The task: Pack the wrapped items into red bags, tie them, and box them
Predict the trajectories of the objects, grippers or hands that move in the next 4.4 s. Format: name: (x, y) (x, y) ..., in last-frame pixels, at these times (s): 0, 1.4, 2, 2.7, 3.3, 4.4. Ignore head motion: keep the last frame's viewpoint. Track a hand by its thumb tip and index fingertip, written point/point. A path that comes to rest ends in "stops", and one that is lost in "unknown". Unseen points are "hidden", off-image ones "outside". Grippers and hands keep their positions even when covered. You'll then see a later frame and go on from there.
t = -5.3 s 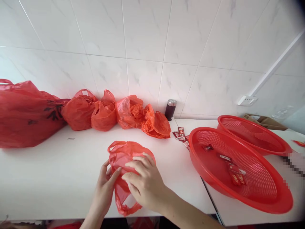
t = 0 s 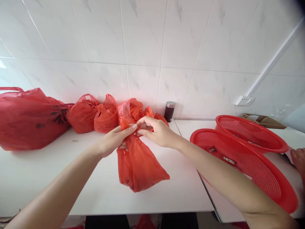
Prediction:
red plastic bag: (139, 162) (134, 179) (133, 162) (130, 155) (124, 155) (128, 154)
left hand: (138, 126)/(137, 137) (125, 156)/(137, 141) (126, 160)/(129, 160) (118, 153)/(118, 161) (113, 155)/(114, 162) (124, 156)/(130, 151)
right hand: (139, 131)/(135, 126) (142, 140)/(144, 147) (149, 146)/(149, 149) (145, 149)/(146, 151) (140, 158)/(140, 158) (139, 161)/(138, 149)

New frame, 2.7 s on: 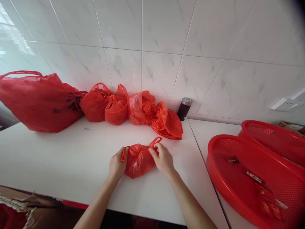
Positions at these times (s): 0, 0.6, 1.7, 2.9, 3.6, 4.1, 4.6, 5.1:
red plastic bag: (140, 160) (133, 158) (138, 157) (129, 162) (46, 158) stops
red plastic bag: hidden hidden hidden hidden (174, 122) (181, 120) (170, 157) (154, 155)
left hand: (126, 149)/(125, 157) (120, 149)/(121, 156) (132, 152)/(138, 147) (120, 156)/(124, 151) (118, 144)/(118, 138) (147, 142)/(148, 139) (149, 152)/(151, 155) (159, 173)/(160, 160)
right hand: (154, 149)/(156, 151) (148, 157)/(148, 157) (146, 159)/(146, 147) (165, 147)/(163, 145) (171, 132)/(169, 127) (188, 133)/(188, 123) (193, 150)/(191, 137) (153, 162)/(154, 163)

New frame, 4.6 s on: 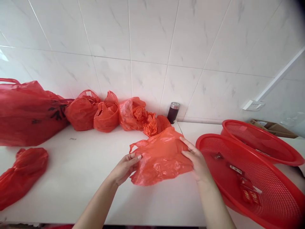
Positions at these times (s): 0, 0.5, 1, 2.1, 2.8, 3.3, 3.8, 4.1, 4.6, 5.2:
red plastic bag: (161, 159) (147, 159) (159, 169) (159, 188) (171, 188) (181, 188) (172, 181) (171, 182) (171, 181) (163, 181)
bunch of red and white snack packets: (236, 170) (236, 170) (236, 170) (236, 170) (219, 160) (204, 152) (168, 175) (168, 176) (170, 175) (163, 175)
bunch of red and gold snack packets: (251, 197) (251, 197) (251, 197) (251, 197) (251, 197) (251, 197) (251, 197) (252, 194) (234, 158) (165, 183)
left hand: (141, 157)/(143, 160) (151, 176)/(152, 164) (121, 161)/(111, 144) (125, 185)/(132, 163) unknown
right hand: (182, 150)/(180, 138) (146, 166)/(147, 167) (167, 154)/(168, 156) (200, 185)/(186, 154) unknown

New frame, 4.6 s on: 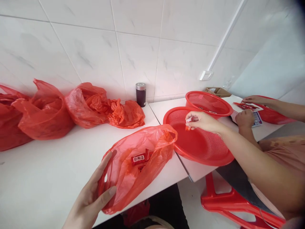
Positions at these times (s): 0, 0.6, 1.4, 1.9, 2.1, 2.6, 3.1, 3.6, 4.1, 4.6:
red plastic bag: (137, 165) (127, 170) (117, 175) (99, 173) (97, 178) (90, 183) (93, 171) (105, 173) (106, 168) (112, 166)
bunch of red and white snack packets: (141, 158) (128, 162) (111, 182) hidden hidden hidden hidden hidden hidden hidden
bunch of red and gold snack packets: (190, 124) (124, 174) hidden hidden hidden hidden hidden hidden hidden hidden
left hand: (115, 178)/(112, 153) (99, 188)/(84, 164) (41, 195)/(48, 176) unknown
right hand: (186, 124)/(187, 122) (167, 146)/(163, 137) (163, 138)/(161, 135) (145, 100)/(147, 97) (120, 109)/(122, 102) (84, 127)/(83, 123) (90, 130)/(85, 129) (91, 145)/(101, 150) (130, 131)/(132, 135) (119, 149)/(118, 150)

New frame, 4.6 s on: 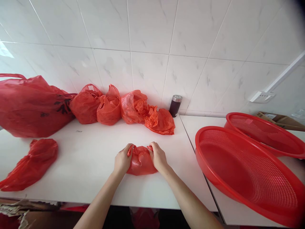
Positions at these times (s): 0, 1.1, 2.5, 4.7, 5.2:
red plastic bag: (142, 161) (142, 156) (142, 156) hidden (76, 148)
left hand: (131, 150)/(134, 149) (132, 145)/(135, 143) (122, 139)/(122, 134) unknown
right hand: (150, 148)/(149, 149) (154, 145)/(152, 144) (163, 138)/(164, 139) (212, 184)/(204, 172) (168, 127)/(166, 126)

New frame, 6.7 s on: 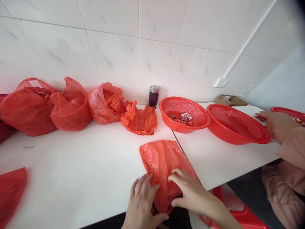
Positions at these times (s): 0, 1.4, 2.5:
red plastic bag: (164, 169) (142, 175) (140, 161)
left hand: (159, 207)/(159, 184) (106, 164)/(117, 154) (115, 174)/(107, 187)
right hand: (175, 203)/(168, 183) (149, 204)/(141, 208) (171, 154)/(166, 139)

